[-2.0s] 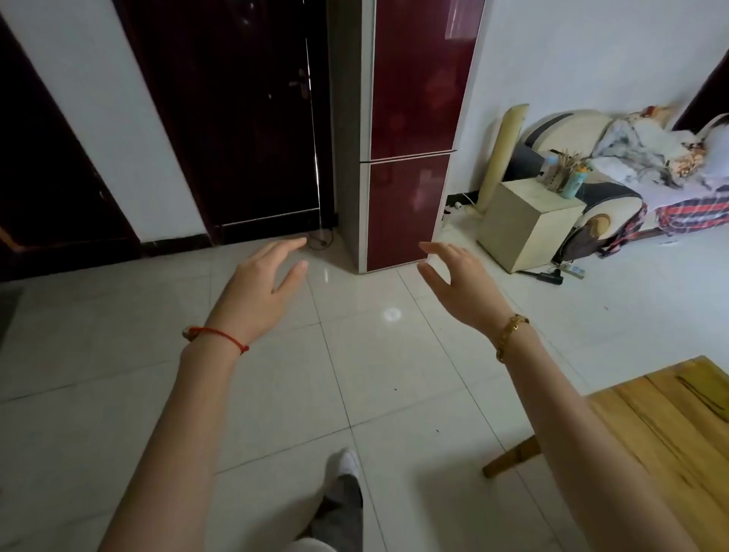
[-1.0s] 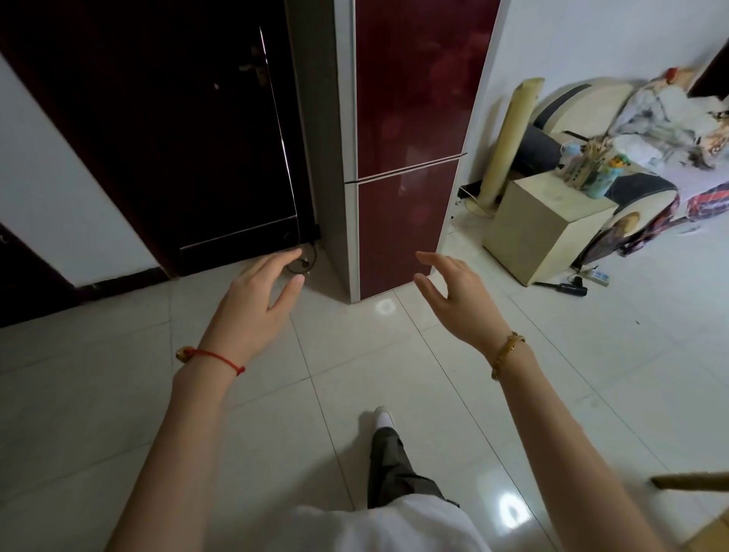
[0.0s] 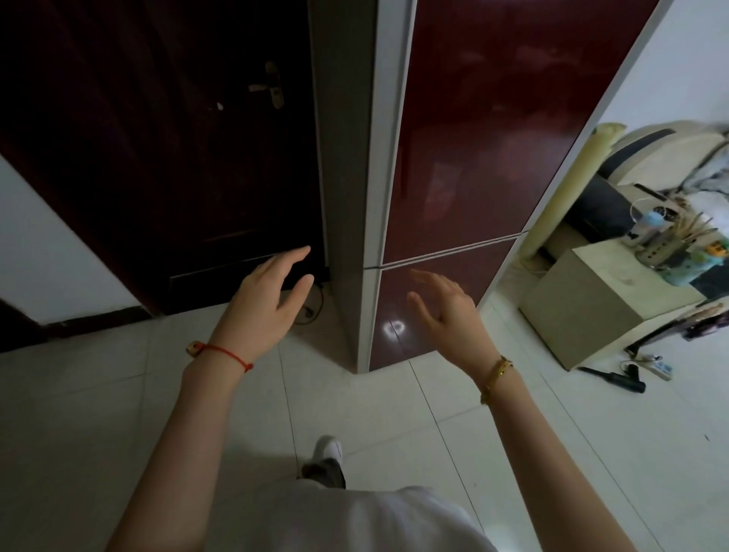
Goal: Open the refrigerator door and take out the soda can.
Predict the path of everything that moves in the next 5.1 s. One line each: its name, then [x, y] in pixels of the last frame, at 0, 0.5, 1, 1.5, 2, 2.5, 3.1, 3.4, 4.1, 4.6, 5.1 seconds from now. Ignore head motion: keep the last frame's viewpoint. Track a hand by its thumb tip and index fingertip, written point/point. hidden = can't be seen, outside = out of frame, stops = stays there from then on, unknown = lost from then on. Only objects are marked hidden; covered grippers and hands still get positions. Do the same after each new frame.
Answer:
maroon upper refrigerator door: [496, 131] [496, 131] [496, 131] [507, 109] [530, 116] [581, 149] [676, 177] [712, 176] [724, 146] [718, 124] [710, 102]
left hand: [309, 276]/[308, 244] [327, 175]/[328, 150] [373, 100]/[364, 73] [374, 94]/[369, 75] [416, 131]/[418, 105] [464, 155]/[470, 129] [528, 198]/[554, 144] [584, 223]/[624, 168] outside outside outside
right hand: [411, 293]/[411, 274] [385, 216]/[393, 199] [369, 196]/[391, 176] [367, 191]/[389, 170] [397, 204]/[430, 190] [477, 232]/[515, 214] [615, 283]/[667, 266] [704, 299]/outside outside outside outside

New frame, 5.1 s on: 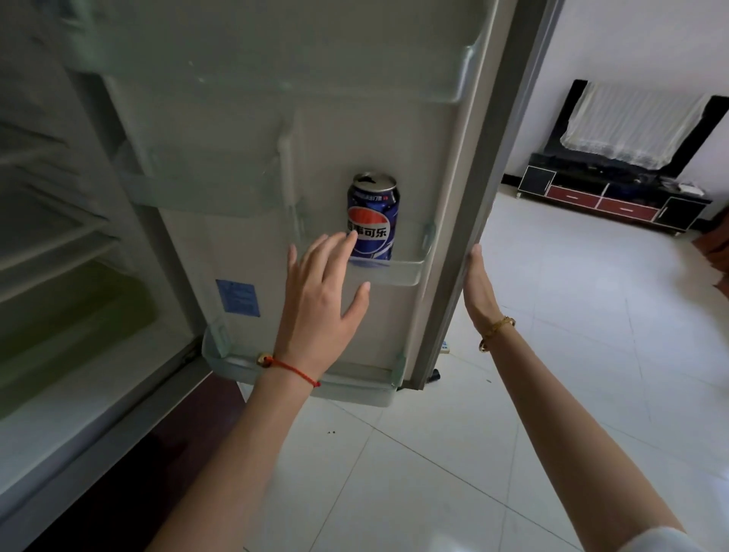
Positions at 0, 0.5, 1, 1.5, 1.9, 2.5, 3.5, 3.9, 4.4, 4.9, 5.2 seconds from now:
maroon upper refrigerator door: [308, 171] [303, 161] [293, 162] [283, 162] [290, 171] [325, 204] [154, 316] [104, 343] [6, 315] outside outside
blue Pepsi can: [372, 217] [372, 217] [375, 201] [381, 187] [390, 228] [375, 331] outside outside outside outside outside
left hand: [364, 279]/[350, 232] [394, 203]/[347, 170] [404, 198]/[366, 176] [425, 182]/[380, 156] [452, 225]/[399, 190] [478, 343]/[403, 307] outside unknown
right hand: [475, 249]/[468, 259] [471, 212]/[450, 223] [473, 205]/[457, 210] [467, 220]/[455, 224] [469, 236]/[459, 251] [472, 316]/[472, 279] outside/[282, 475] outside outside outside outside

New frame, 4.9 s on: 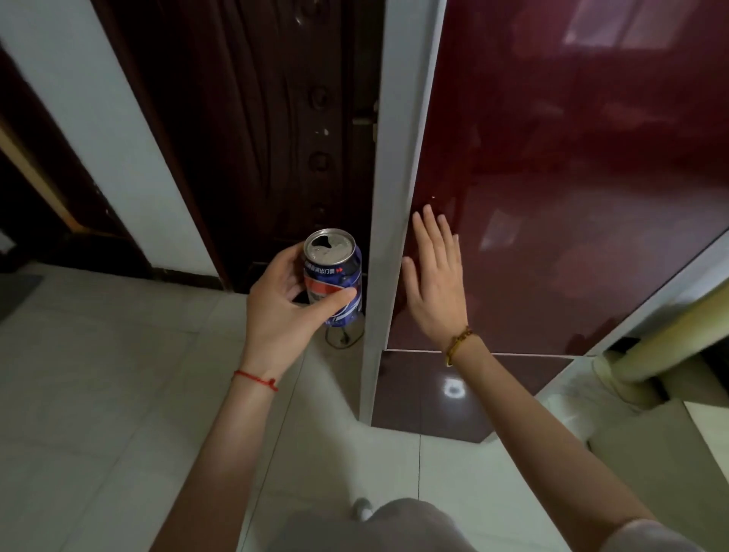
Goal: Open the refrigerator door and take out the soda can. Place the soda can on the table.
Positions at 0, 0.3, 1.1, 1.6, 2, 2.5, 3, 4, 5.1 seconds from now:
maroon upper refrigerator door: [547, 176] [541, 173] [505, 239] stops
blue Pepsi can: [333, 279] [341, 253] [378, 266] [412, 377] outside outside hidden hidden hidden
left hand: [352, 298]/[321, 249] [359, 273]/[331, 226] [382, 292]/[381, 238] [393, 400]/[429, 352] outside/[468, 533] unknown
right hand: [412, 256]/[423, 216] [410, 228]/[418, 194] [409, 305]/[386, 307] [427, 437]/[403, 415] outside outside unknown

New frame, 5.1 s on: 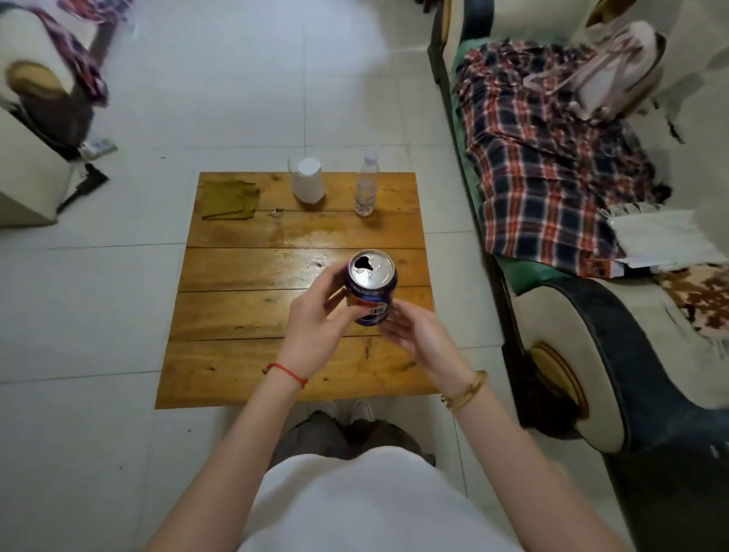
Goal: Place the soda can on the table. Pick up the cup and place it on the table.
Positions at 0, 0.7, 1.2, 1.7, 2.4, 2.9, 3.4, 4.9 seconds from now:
left hand: [367, 309]/[358, 262] [368, 299]/[355, 267] [359, 309]/[352, 285] [361, 315]/[355, 290] [327, 339]/[321, 318] [230, 390]/[215, 360] outside outside
right hand: [395, 302]/[378, 302] [373, 296]/[378, 273] [373, 308]/[374, 286] [373, 315]/[375, 292] [380, 335]/[389, 308] [319, 342]/[319, 308] [126, 423]/[125, 385] outside

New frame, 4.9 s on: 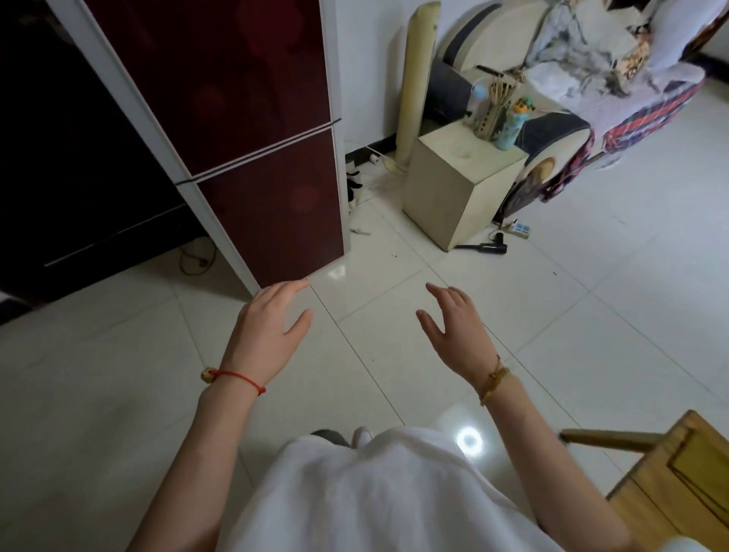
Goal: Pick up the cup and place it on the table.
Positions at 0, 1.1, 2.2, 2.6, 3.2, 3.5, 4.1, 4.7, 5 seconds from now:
clear plastic cup: [461, 150] [461, 150] [461, 150] [461, 150] [468, 154] [474, 141] [504, 91] [521, 89] [525, 111]
left hand: [307, 310]/[307, 281] [382, 102]/[389, 91] [470, 74]/[473, 68] [464, 119]/[466, 111] [466, 152]/[469, 142] [474, 137]/[473, 131] [502, 84]/[505, 79] [516, 70]/[531, 79] [513, 98]/[536, 101]
right hand: [420, 312]/[431, 287] [441, 134]/[454, 132] [505, 96]/[511, 100] [496, 124]/[496, 129] [477, 155]/[475, 158] [481, 141]/[476, 144] [510, 93]/[501, 100] [518, 100]/[513, 102] [514, 122]/[512, 122]

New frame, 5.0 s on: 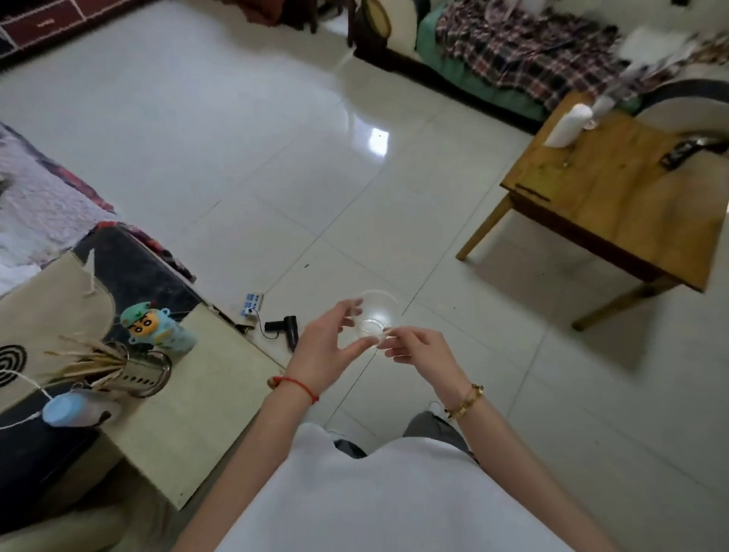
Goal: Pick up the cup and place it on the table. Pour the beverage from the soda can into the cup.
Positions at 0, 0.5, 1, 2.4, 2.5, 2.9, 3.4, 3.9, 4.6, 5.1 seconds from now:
clear plastic cup: [375, 316] [591, 354] outside outside outside outside outside outside outside outside
left hand: [376, 339]/[362, 301] [589, 377]/[583, 333] outside outside outside outside outside outside outside outside
right hand: [400, 331]/[384, 335] [599, 376]/[574, 376] outside outside outside outside outside outside outside outside

